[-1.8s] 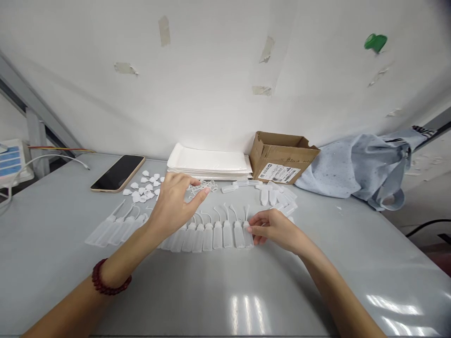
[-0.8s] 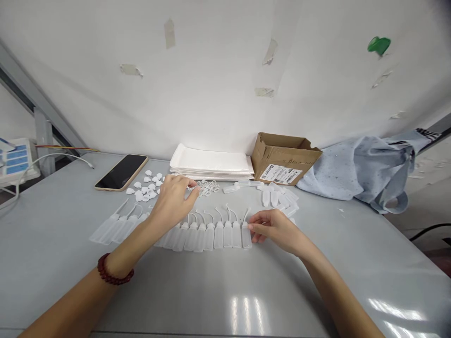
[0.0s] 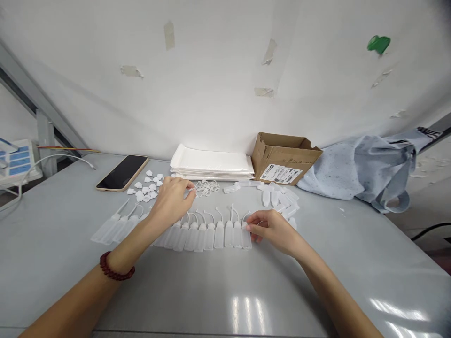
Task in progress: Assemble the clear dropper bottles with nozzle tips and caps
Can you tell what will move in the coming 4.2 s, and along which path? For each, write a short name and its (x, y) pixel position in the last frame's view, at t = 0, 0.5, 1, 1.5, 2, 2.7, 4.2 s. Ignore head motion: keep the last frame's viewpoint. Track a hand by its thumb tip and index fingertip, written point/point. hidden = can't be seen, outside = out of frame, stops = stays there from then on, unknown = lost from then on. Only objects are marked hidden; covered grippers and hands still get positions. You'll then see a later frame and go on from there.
clear dropper bottle: hidden hidden hidden hidden (263, 199) (260, 201) (238, 218)
white nozzle cap with thin tip: hidden hidden hidden hidden (206, 191) (200, 180) (232, 210)
left hand: (194, 189)/(194, 191) (194, 191)/(195, 193) (192, 192)/(193, 194) (206, 192)/(208, 193) (206, 192)/(207, 197) (202, 180)/(201, 181) (226, 217)/(234, 218)
right hand: (248, 227)/(247, 229) (247, 225)/(245, 224) (252, 222)/(252, 224) (272, 203)/(266, 201) (270, 203)/(259, 198) (266, 203)/(258, 198) (239, 223)/(235, 206)

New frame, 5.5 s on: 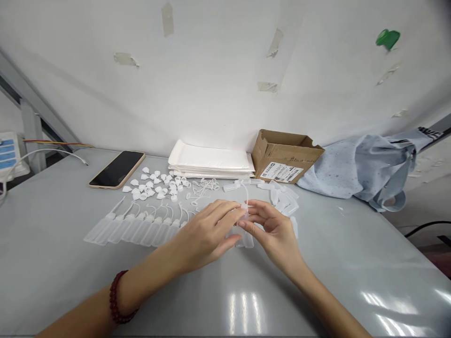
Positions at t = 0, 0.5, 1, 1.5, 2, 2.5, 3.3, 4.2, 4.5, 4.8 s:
clear dropper bottle: (243, 217) (265, 218) (261, 227) (262, 227) (259, 234) (258, 236) stops
white nozzle cap with thin tip: (245, 207) (263, 206) (254, 216) (258, 213) (255, 222) stops
left hand: (239, 233)/(247, 214) (240, 227)/(241, 201) (247, 241)/(249, 217) (268, 234)/(260, 219) (261, 245)/(257, 227) (259, 245)/(253, 227) (258, 249)/(251, 221) (190, 188)/(190, 190) (194, 198)/(195, 199) (196, 200)/(197, 204)
right hand: (241, 222)/(245, 206) (260, 212)/(265, 211) (255, 220)/(257, 222) (258, 217)/(262, 218) (259, 228)/(263, 235) (257, 229)/(263, 237) (256, 227)/(261, 236) (284, 224)/(285, 228) (286, 229)/(285, 225) (289, 226)/(289, 225)

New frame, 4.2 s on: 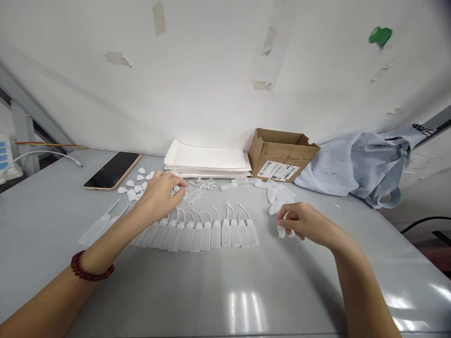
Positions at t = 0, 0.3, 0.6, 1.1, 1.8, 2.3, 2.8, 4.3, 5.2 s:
clear dropper bottle: (281, 229) (282, 228) (284, 228) (284, 224) (241, 223) (238, 228) (234, 230) (250, 229) (263, 233)
white nozzle cap with thin tip: hidden hidden hidden (193, 191) (231, 221) (233, 222) (232, 222) (247, 215) (262, 220)
left hand: (186, 188)/(186, 190) (190, 198)/(191, 199) (192, 201)/(194, 204) (195, 191)/(197, 192) (229, 226)/(231, 225) (227, 228)/(236, 225) (230, 225)/(224, 225) (251, 239)/(254, 219) (269, 246)/(261, 227)
right hand: (280, 223)/(281, 226) (283, 228)/(282, 223) (285, 224)/(285, 223) (292, 233)/(280, 228) (237, 233)/(238, 226) (232, 236)/(232, 223) (229, 237)/(230, 218) (249, 214)/(255, 224) (269, 220)/(277, 233)

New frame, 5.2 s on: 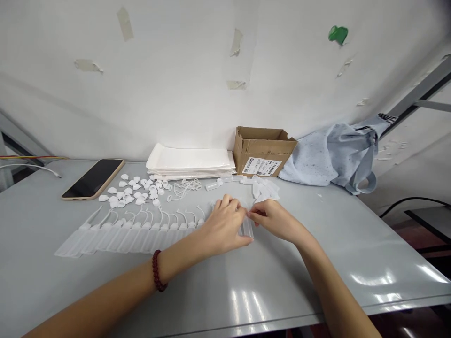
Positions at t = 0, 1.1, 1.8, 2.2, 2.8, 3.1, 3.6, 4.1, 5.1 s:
clear dropper bottle: hidden hidden hidden hidden hidden (267, 214) (271, 214) (264, 202) (216, 224)
white nozzle cap with thin tip: hidden hidden hidden hidden hidden hidden hidden (179, 191) (210, 216)
left hand: (252, 239)/(245, 222) (250, 243)/(241, 223) (249, 240)/(239, 221) (250, 239)/(238, 220) (177, 191)/(176, 190) (165, 195)/(170, 198) (167, 196)/(170, 202) (180, 190)/(181, 192) (206, 217)/(211, 218)
right hand: (252, 214)/(259, 227) (251, 218)/(257, 229) (250, 219)/(254, 230) (252, 215)/(257, 228) (255, 212)/(261, 227) (266, 213)/(266, 213) (280, 219)/(267, 215) (264, 209)/(263, 203) (215, 231)/(226, 228)

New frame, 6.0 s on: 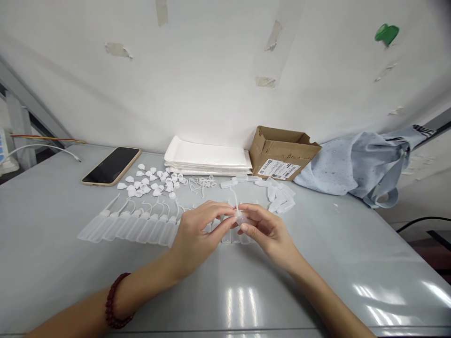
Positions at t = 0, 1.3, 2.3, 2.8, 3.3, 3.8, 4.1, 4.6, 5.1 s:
clear dropper bottle: (242, 223) (244, 229) (276, 225) (271, 231) stops
white nozzle cap with thin tip: (239, 214) (244, 216) (272, 212) (266, 220) stops
left hand: (233, 218)/(239, 216) (244, 235)/(248, 216) (280, 275)/(272, 238) (276, 275)/(269, 237) (277, 273)/(270, 238) (277, 271)/(274, 242) (283, 278)/(279, 259) (283, 278)/(277, 268) (283, 276)/(276, 268)
right hand: (241, 224)/(236, 209) (243, 224)/(243, 218) (273, 216)/(276, 223) (268, 221)/(272, 232) (269, 220)/(270, 228) (270, 219)/(269, 226) (271, 222)/(270, 226) (269, 223)/(268, 229) (269, 220)/(269, 228)

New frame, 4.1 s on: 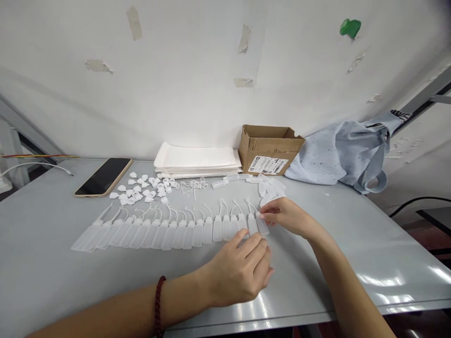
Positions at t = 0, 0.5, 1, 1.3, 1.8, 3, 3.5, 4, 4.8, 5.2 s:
clear dropper bottle: hidden hidden hidden hidden hidden (213, 198) (214, 193) (215, 200) (212, 206) (210, 211)
white nozzle cap with thin tip: hidden hidden hidden hidden hidden hidden (160, 167) (189, 192) (196, 200) (198, 203)
left hand: (272, 269)/(268, 251) (271, 269)/(267, 260) (271, 267)/(266, 260) (271, 268)/(266, 261) (188, 187)/(191, 192) (187, 179)/(193, 179) (160, 169)/(166, 168) (190, 191)/(197, 191) (197, 199)/(200, 196) (200, 204)/(202, 203)
right hand: (261, 216)/(261, 221) (259, 218)/(259, 223) (259, 214)/(260, 222) (263, 212)/(263, 219) (261, 192)/(256, 191) (227, 190)/(213, 195) (223, 191)/(212, 192) (220, 203)/(214, 196) (218, 211)/(208, 201) (212, 217)/(202, 199)

